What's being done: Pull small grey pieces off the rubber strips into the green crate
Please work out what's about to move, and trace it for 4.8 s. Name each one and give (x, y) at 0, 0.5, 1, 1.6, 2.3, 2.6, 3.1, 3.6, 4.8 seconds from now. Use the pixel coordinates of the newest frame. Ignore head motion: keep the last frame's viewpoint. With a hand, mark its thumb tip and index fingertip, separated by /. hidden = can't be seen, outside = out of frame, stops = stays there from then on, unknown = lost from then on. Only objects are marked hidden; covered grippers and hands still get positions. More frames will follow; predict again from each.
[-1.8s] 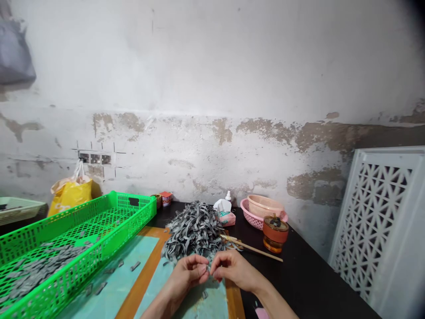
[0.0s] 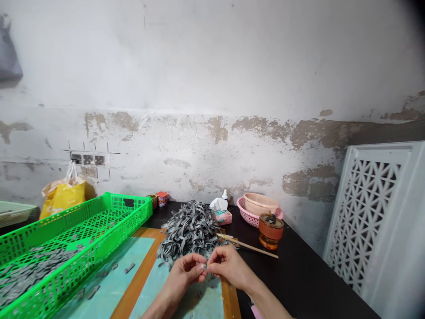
small grey rubber piece: (205, 267) (203, 267) (203, 251) (205, 258) (205, 264) (203, 263) stops
left hand: (208, 265)/(207, 266) (208, 264)/(206, 265) (200, 257)/(198, 247) (207, 260)/(207, 263) (207, 265)/(204, 261) (208, 265)/(204, 263) (209, 263)/(206, 265) (207, 264)/(208, 262) (205, 261)/(199, 264)
right hand: (207, 268)/(209, 269) (206, 270)/(204, 269) (207, 255)/(209, 256) (203, 258)/(205, 257) (205, 270)/(208, 264) (203, 266)/(206, 264) (204, 267)/(209, 261) (206, 264)/(211, 254) (203, 259)/(213, 253)

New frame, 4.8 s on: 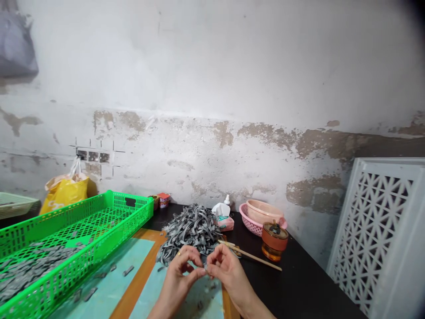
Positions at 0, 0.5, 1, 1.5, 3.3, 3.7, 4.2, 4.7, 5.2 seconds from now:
small grey rubber piece: hidden hidden hidden hidden hidden hidden (206, 263) (206, 271) (205, 276)
left hand: (208, 268)/(202, 271) (207, 271)/(204, 275) (207, 273)/(204, 278) (202, 266)/(203, 272) (105, 228)/(105, 224) (197, 312)/(205, 317) (207, 262)/(205, 262) (207, 268)/(206, 269) (208, 273)/(207, 273)
right hand: (206, 267)/(216, 261) (207, 269)/(216, 262) (205, 275)/(213, 266) (206, 265)/(207, 269) (227, 262)/(223, 265) (218, 258)/(218, 261) (211, 266)/(210, 271) (210, 275)/(211, 279) (207, 281)/(211, 279)

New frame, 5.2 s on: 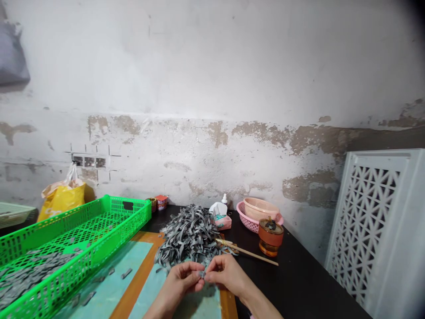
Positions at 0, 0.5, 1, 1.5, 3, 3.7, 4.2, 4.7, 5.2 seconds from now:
small grey rubber piece: (202, 275) (203, 272) (200, 277) (202, 277) (200, 265) (205, 273) (202, 278) (203, 281) (202, 275)
left hand: (205, 272)/(204, 272) (203, 270)/(202, 272) (203, 272)/(203, 276) (205, 274)/(205, 279) (202, 270)/(205, 263) (204, 273)/(207, 283) (204, 271)/(207, 281) (206, 280)/(208, 289) (204, 275)/(205, 273)
right hand: (204, 279)/(208, 278) (205, 274)/(203, 271) (205, 282)/(203, 282) (203, 278)/(206, 276) (202, 266)/(207, 266) (205, 268)/(200, 262) (200, 274)/(204, 273) (199, 276)/(204, 275) (202, 279)/(206, 275)

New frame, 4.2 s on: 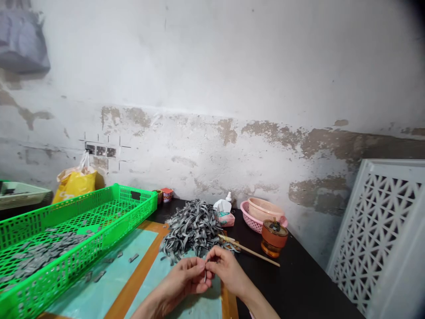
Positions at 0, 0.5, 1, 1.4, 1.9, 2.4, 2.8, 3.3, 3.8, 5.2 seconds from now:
left hand: (208, 262)/(210, 272) (209, 270)/(211, 279) (207, 266)/(208, 265) (210, 263)/(206, 265) (212, 263)/(209, 266) (209, 264)/(210, 262) (209, 262)/(209, 261) (208, 264)/(209, 262) (210, 267)/(205, 269) (199, 256)/(195, 260)
right hand: (203, 264)/(207, 264) (203, 266)/(207, 266) (206, 269)/(210, 267) (205, 266)/(210, 262) (205, 268)/(211, 258) (208, 266)/(213, 256) (206, 263)/(213, 258) (207, 264)/(214, 258) (207, 268)/(212, 259) (203, 263)/(201, 260)

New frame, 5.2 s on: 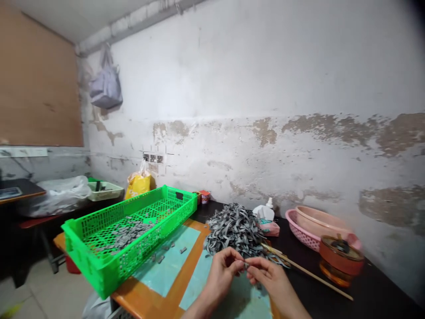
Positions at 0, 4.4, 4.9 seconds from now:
right hand: (249, 267)/(246, 263) (263, 261)/(261, 259) (262, 261)/(261, 261)

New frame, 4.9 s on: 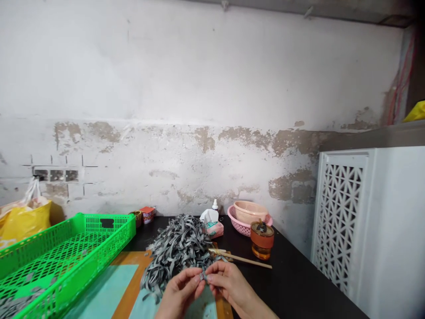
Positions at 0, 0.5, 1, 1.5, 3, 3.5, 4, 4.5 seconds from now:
small grey rubber piece: (203, 276) (207, 285) (205, 292) (207, 284) (206, 294) (201, 284) (200, 278) (204, 281)
left hand: (203, 277)/(202, 272) (207, 284)/(207, 283) (208, 288)/(208, 289) (203, 285)/(201, 281) (208, 291)/(205, 289) (200, 281)/(193, 280) (200, 279)/(200, 273) (207, 288)/(206, 283)
right hand: (205, 279)/(206, 278) (208, 289)/(209, 281) (204, 296)/(207, 277) (211, 284)/(206, 282) (206, 301)/(206, 291) (208, 286)/(207, 289) (202, 285)/(206, 284) (204, 285)/(206, 285)

